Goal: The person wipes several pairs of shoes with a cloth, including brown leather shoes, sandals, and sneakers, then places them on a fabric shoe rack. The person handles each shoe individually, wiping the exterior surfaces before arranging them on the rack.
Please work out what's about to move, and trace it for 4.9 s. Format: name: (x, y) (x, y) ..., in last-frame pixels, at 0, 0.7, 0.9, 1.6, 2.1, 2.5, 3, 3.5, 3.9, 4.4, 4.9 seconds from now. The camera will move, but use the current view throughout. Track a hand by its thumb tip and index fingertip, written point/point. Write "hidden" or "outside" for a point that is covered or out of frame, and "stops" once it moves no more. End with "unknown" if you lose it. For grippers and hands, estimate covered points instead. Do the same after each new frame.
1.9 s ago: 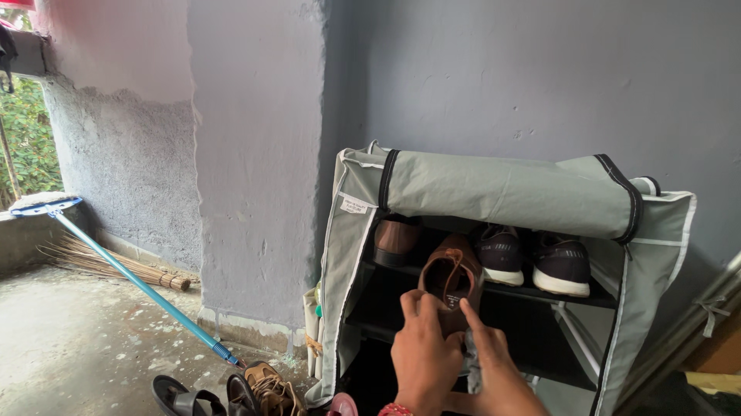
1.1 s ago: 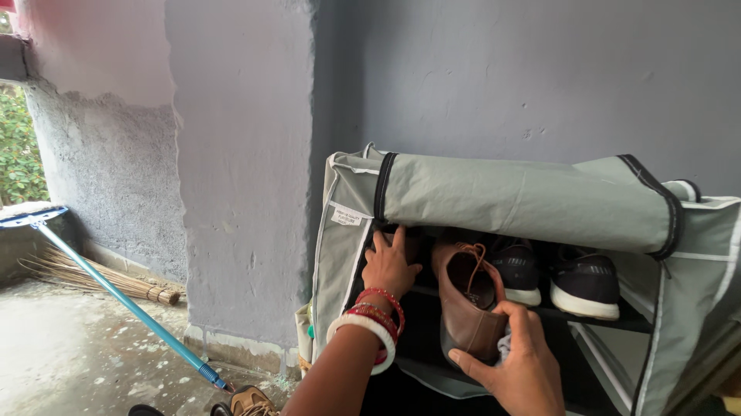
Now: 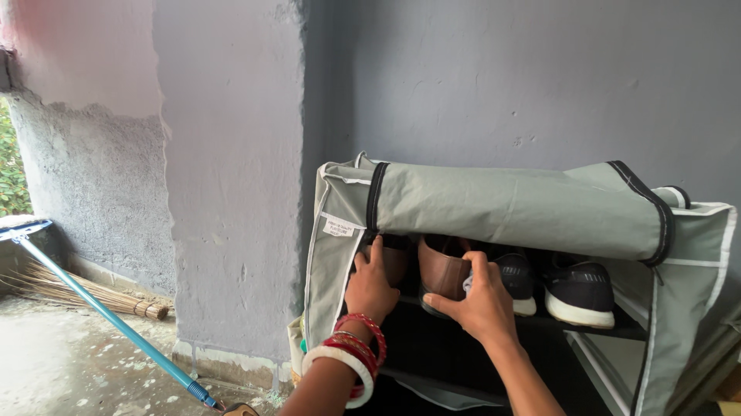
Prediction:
small grey cloth: (469, 283) (456, 276) (455, 276) (455, 278) (454, 279) (457, 275) (451, 292) (409, 368) outside outside outside
left hand: (394, 296)/(375, 236) (398, 293)/(363, 244) (397, 294)/(364, 245) (404, 298)/(374, 246) (425, 296)/(389, 245) (427, 280)/(387, 246) (414, 278)/(388, 265) (387, 363)/(371, 352) outside outside outside
right hand: (426, 299)/(466, 256) (420, 295)/(456, 257) (421, 294)/(456, 254) (421, 296)/(456, 253) (424, 298)/(458, 242) (428, 290)/(463, 250) (441, 283)/(451, 257) (404, 374)/(393, 336) outside outside outside

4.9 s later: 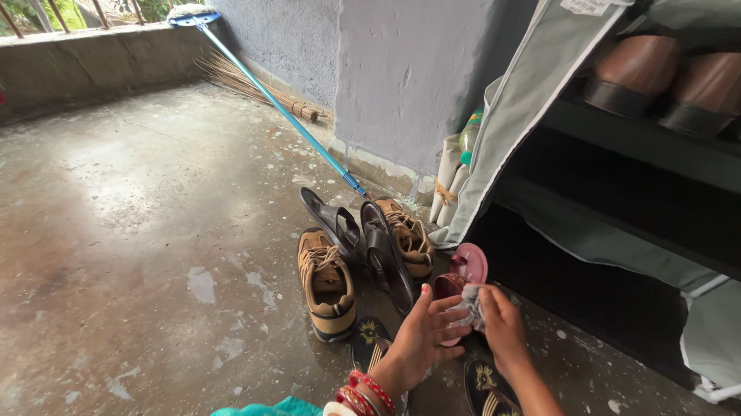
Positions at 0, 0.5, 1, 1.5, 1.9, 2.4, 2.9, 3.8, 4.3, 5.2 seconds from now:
small grey cloth: (470, 306) (454, 311) (441, 253) (429, 252) (469, 252) (510, 323) (486, 367) (530, 294) (489, 303) (482, 294)
tan lace-up sneaker: (405, 235) (405, 235) (405, 235) (407, 234) (431, 224) (466, 275) (446, 299) (462, 312) (492, 336) (464, 317)
dark leather sandal: (386, 254) (386, 254) (387, 246) (386, 249) (393, 247) (405, 266) stops
left hand: (423, 286)/(461, 299) (426, 306)/(427, 307) (421, 297)/(414, 295) (420, 296)/(414, 294) (426, 297)/(427, 298) (448, 319)/(436, 306) (451, 344)/(419, 321) (434, 345)/(425, 295) (454, 349)/(466, 307) (436, 336)/(455, 290)
right hand: (485, 290)/(467, 289) (474, 296)/(459, 296) (433, 248)/(436, 241) (420, 260)/(427, 248) (453, 257)/(466, 250) (489, 327)/(506, 322) (473, 378)/(469, 353) (529, 289)/(523, 280) (504, 308)/(486, 291) (496, 314)/(487, 296)

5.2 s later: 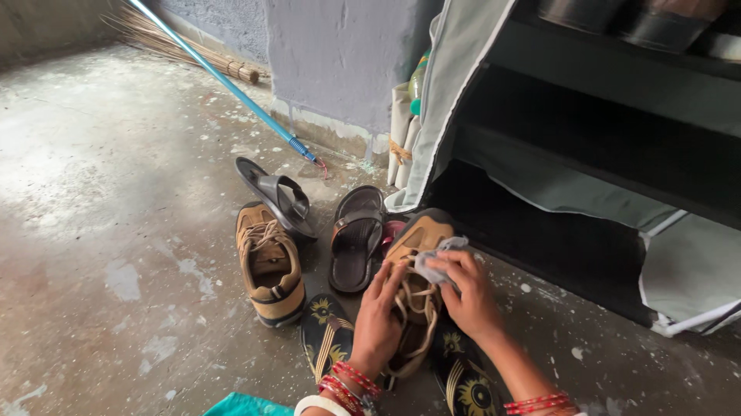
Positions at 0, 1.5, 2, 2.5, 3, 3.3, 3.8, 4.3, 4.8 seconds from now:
small grey cloth: (438, 260) (456, 248) (401, 230) (482, 239) (458, 248) (441, 325) (442, 336) (445, 319) (447, 315)
tan lace-up sneaker: (417, 289) (418, 283) (420, 294) (436, 283) (422, 285) (414, 281) (413, 277) (410, 277) (405, 277)
left hand: (389, 312)/(406, 260) (387, 314)/(383, 260) (391, 315)/(389, 264) (403, 315)/(404, 264) (389, 314)/(389, 262) (387, 308)/(378, 262) (387, 308)/(376, 261) (388, 303)/(378, 270) (426, 349)/(415, 335)
right hand: (453, 281)/(443, 262) (461, 260)/(458, 245) (419, 233)/(407, 229) (476, 261)/(479, 243) (462, 257)/(464, 246) (439, 324)/(435, 324) (434, 344)/(434, 332) (441, 327)/(443, 304) (445, 319)/(448, 311)

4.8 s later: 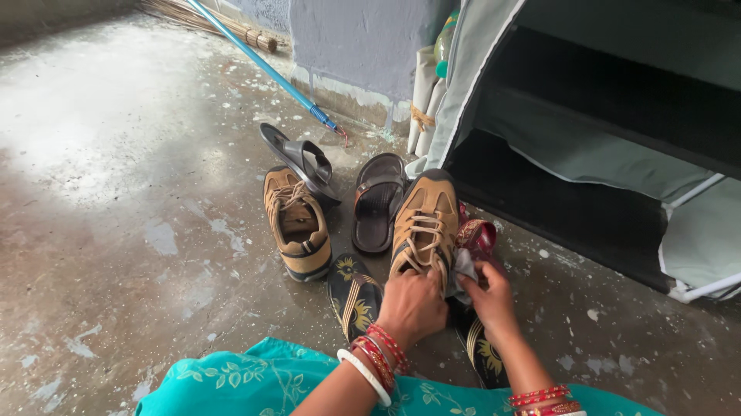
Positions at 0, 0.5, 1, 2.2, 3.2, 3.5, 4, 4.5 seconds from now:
small grey cloth: (462, 273) (490, 245) (476, 222) (485, 221) (517, 216) (490, 228) (472, 221) (493, 210)
tan lace-up sneaker: (424, 235) (425, 245) (445, 256) (462, 251) (473, 253) (463, 265) (455, 262) (470, 257)
left hand: (442, 300)/(432, 287) (443, 296)/(431, 269) (438, 182)/(445, 203) (430, 170)/(456, 201) (450, 176)/(460, 206) (456, 173)/(467, 198) (444, 174)/(455, 201) (459, 177)/(463, 205)
right hand: (460, 276)/(462, 269) (499, 257)/(490, 230) (488, 244)/(467, 217) (521, 240)/(480, 224) (524, 224)/(505, 201) (490, 252)/(472, 234) (489, 236)/(470, 224) (505, 222)/(489, 201)

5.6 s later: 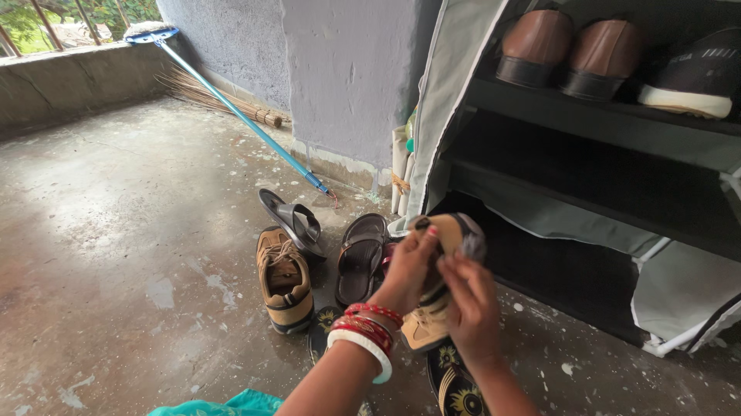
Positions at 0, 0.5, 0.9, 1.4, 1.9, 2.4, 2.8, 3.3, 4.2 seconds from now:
small grey cloth: (470, 247) (438, 283) (437, 258) (452, 270) (470, 243) (499, 292) (491, 278) (478, 324) (481, 349)
tan lace-up sneaker: (440, 277) (425, 269) (423, 269) (432, 270) (449, 300) (472, 339) (462, 318) (444, 314) (449, 315)
left hand: (430, 229)/(440, 235) (409, 223)/(417, 229) (420, 227)/(420, 242) (432, 230)/(433, 243) (468, 256)/(469, 263) (519, 332)/(507, 340) (500, 343)/(490, 331) (404, 353)/(411, 350) (462, 371)/(450, 290)
right hand: (456, 281)/(441, 261) (439, 306)/(434, 293) (448, 296)/(441, 282) (462, 290)/(455, 279) (486, 259)/(475, 247) (502, 291)/(488, 292) (500, 283)/(485, 280) (491, 294)/(496, 283) (479, 363)/(478, 341)

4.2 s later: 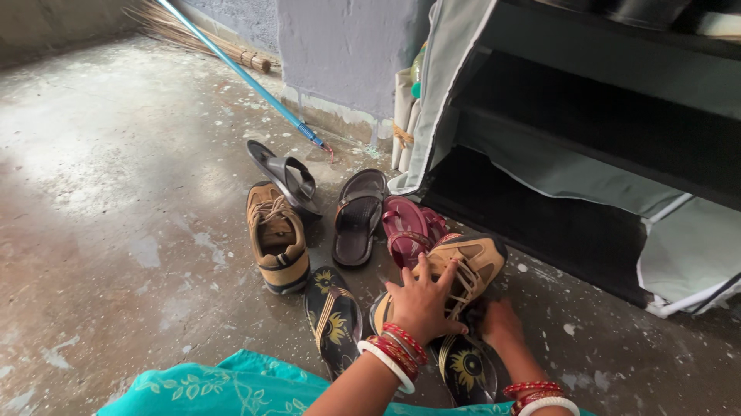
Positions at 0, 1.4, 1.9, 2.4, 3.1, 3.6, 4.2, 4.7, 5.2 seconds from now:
small grey cloth: (480, 312) (513, 253) (494, 247) (462, 243) (491, 262) (466, 256) (438, 281) (469, 259) (480, 257)
left hand: (463, 338)/(454, 255) (456, 332)/(424, 252) (456, 334)/(424, 253) (454, 334)/(425, 253) (458, 329)/(425, 250) (457, 329)/(423, 251) (455, 328)/(425, 254) stops
right hand: (478, 326)/(478, 304) (518, 258)/(515, 242) (519, 257)/(503, 235) (487, 252)/(470, 233) (495, 266)/(493, 249) (465, 259)/(466, 240) (443, 292)/(441, 274) (471, 270)/(465, 249) (483, 266)/(485, 249)

